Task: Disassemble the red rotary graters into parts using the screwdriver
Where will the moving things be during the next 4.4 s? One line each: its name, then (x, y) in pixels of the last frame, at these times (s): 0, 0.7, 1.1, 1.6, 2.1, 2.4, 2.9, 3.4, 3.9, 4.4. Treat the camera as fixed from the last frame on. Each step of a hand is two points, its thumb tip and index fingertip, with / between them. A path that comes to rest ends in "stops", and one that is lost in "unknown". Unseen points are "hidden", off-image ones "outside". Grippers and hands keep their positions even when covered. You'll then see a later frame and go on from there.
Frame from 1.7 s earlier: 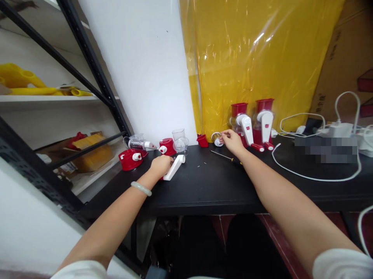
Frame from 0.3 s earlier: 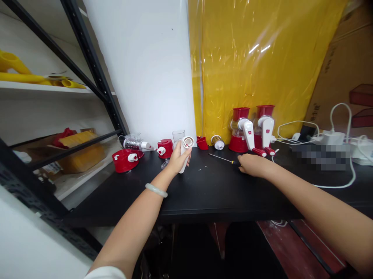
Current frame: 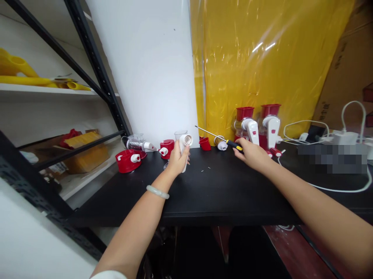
black and yellow screwdriver: (226, 141) (228, 150) (228, 148) (229, 149) (233, 149) (232, 147) stops
right hand: (234, 151)/(235, 146) (237, 154)/(237, 150) (238, 155)/(236, 149) (238, 153)/(237, 147) (246, 140)/(247, 150) (245, 143)/(248, 144) (251, 138)/(249, 145) (243, 148)/(241, 139) (245, 142)/(244, 143) (252, 136)/(245, 145)

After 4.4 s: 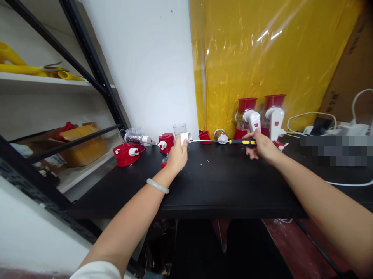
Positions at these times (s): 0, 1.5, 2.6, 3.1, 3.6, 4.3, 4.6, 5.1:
right hand: (253, 128)/(245, 137) (249, 131)/(247, 137) (248, 134)/(245, 131) (245, 139)/(249, 128) (244, 139)/(250, 127) (246, 138)/(250, 127) (247, 133)/(247, 135) (249, 130)/(247, 137)

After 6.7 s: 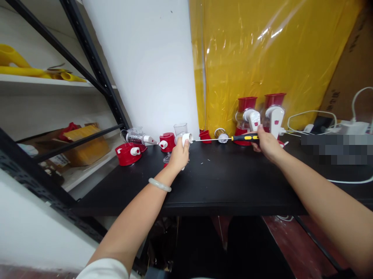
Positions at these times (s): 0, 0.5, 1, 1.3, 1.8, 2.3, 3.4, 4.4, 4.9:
right hand: (253, 126)/(245, 136) (251, 128)/(246, 134) (249, 129)/(247, 134) (249, 134)/(249, 131) (249, 133)/(249, 131) (247, 136)/(249, 129) (250, 129)/(246, 136) (247, 132)/(245, 135) (246, 131)/(244, 139)

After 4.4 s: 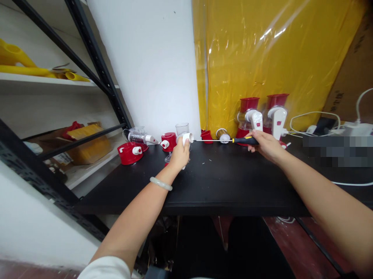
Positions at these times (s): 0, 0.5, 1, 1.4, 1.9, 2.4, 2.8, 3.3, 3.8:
left hand: (188, 139)/(188, 142) (188, 139)/(188, 141) (187, 139)/(188, 141) (188, 139)/(188, 140) (188, 140)/(188, 141) (188, 140)/(188, 141) (188, 140)/(188, 141) (188, 140)/(188, 140) (197, 147)/(196, 147)
right hand: (249, 132)/(247, 135) (248, 131)/(246, 139) (247, 134)/(247, 136) (245, 134)/(245, 139) (248, 131)/(248, 136) (245, 137)/(248, 133) (254, 126)/(248, 141) (246, 133)/(246, 137) (252, 133)/(256, 135)

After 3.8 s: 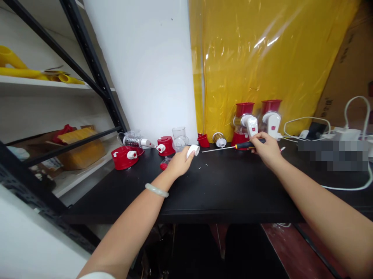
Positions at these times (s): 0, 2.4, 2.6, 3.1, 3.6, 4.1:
white crank handle with red grip: (189, 156) (186, 151) (188, 151) (190, 156) (194, 156) (197, 158)
left hand: (194, 152)/(192, 152) (188, 145)/(188, 150) (189, 146)/(190, 150) (196, 156)/(191, 154) (198, 165)/(197, 150) (198, 167)/(199, 155)

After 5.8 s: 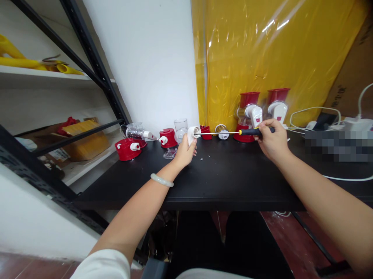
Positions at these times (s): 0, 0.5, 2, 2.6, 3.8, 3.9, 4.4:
white crank handle with red grip: (192, 142) (191, 142) (182, 140) stops
black and yellow screwdriver: (239, 133) (238, 133) (221, 113) (218, 112) (219, 116) stops
left hand: (197, 139)/(194, 139) (194, 142)/(192, 140) (187, 135)/(184, 137) (185, 136)/(183, 138) stops
right hand: (255, 125)/(261, 127) (255, 124)/(259, 128) (240, 111)/(234, 105) (236, 109)/(231, 105) (238, 112)/(235, 105) (239, 112)/(239, 99) (239, 110)/(235, 104)

